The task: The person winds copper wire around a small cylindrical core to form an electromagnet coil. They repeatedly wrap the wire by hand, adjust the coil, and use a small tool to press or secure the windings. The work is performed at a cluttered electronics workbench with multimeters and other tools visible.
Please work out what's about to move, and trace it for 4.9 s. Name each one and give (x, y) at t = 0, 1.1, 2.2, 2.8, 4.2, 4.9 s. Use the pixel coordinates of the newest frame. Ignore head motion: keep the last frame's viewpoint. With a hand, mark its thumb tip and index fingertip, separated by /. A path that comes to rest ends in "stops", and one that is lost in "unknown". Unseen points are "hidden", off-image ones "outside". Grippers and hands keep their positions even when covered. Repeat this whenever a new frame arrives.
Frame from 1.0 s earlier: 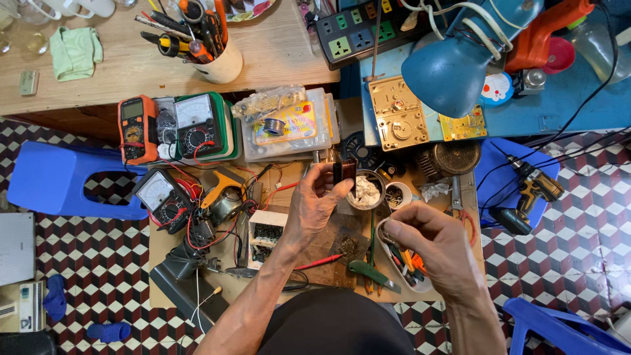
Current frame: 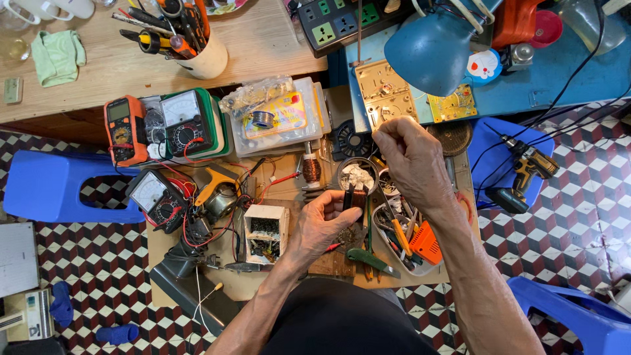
small black bobbin wound with copper wire: (354, 200) (354, 168) (350, 166) (350, 197) (353, 169) (354, 174)
left hand: (357, 212)/(355, 201) (350, 173)/(355, 165) (354, 178)/(349, 165) (349, 210)/(350, 194) (351, 175)/(356, 167) (355, 185)/(358, 173)
right hand: (377, 135)/(382, 138) (371, 195)/(368, 196) (383, 214)/(379, 215) (368, 158)/(371, 157) (369, 196)/(366, 198) (373, 210)/(370, 210)

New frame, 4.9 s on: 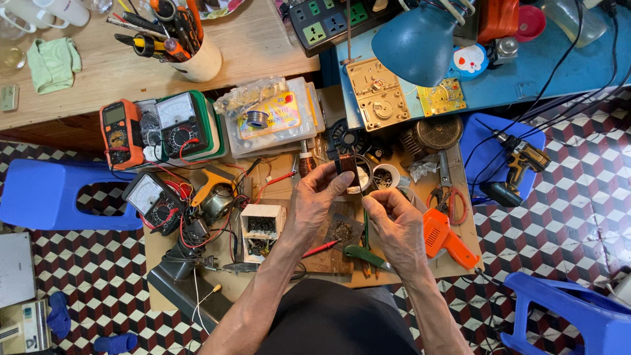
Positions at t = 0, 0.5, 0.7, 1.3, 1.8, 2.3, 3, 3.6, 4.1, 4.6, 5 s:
small black bobbin wound with copper wire: (347, 168) (341, 184) (346, 204) (351, 196) (358, 194) (360, 198) (356, 159) (356, 132) (356, 131) (343, 134) (342, 171)
left hand: (348, 178)/(352, 168) (340, 198)/(341, 182) (345, 219)/(349, 200) (354, 210)/(352, 191) (361, 211)/(360, 189) (359, 217)/(358, 194) (354, 174)/(361, 158) (356, 147)/(357, 130) (357, 149)/(358, 132) (348, 149)/(344, 129) (345, 189)/(345, 170)
right hand: (367, 203)/(365, 203) (389, 207)/(386, 205) (371, 183)/(376, 180) (357, 131)/(363, 128) (371, 127)/(376, 124) (370, 136)/(375, 135) (375, 190)/(374, 189) (375, 173)/(374, 174) (375, 174)/(374, 177) (383, 183)/(379, 182) (368, 128)/(373, 125)

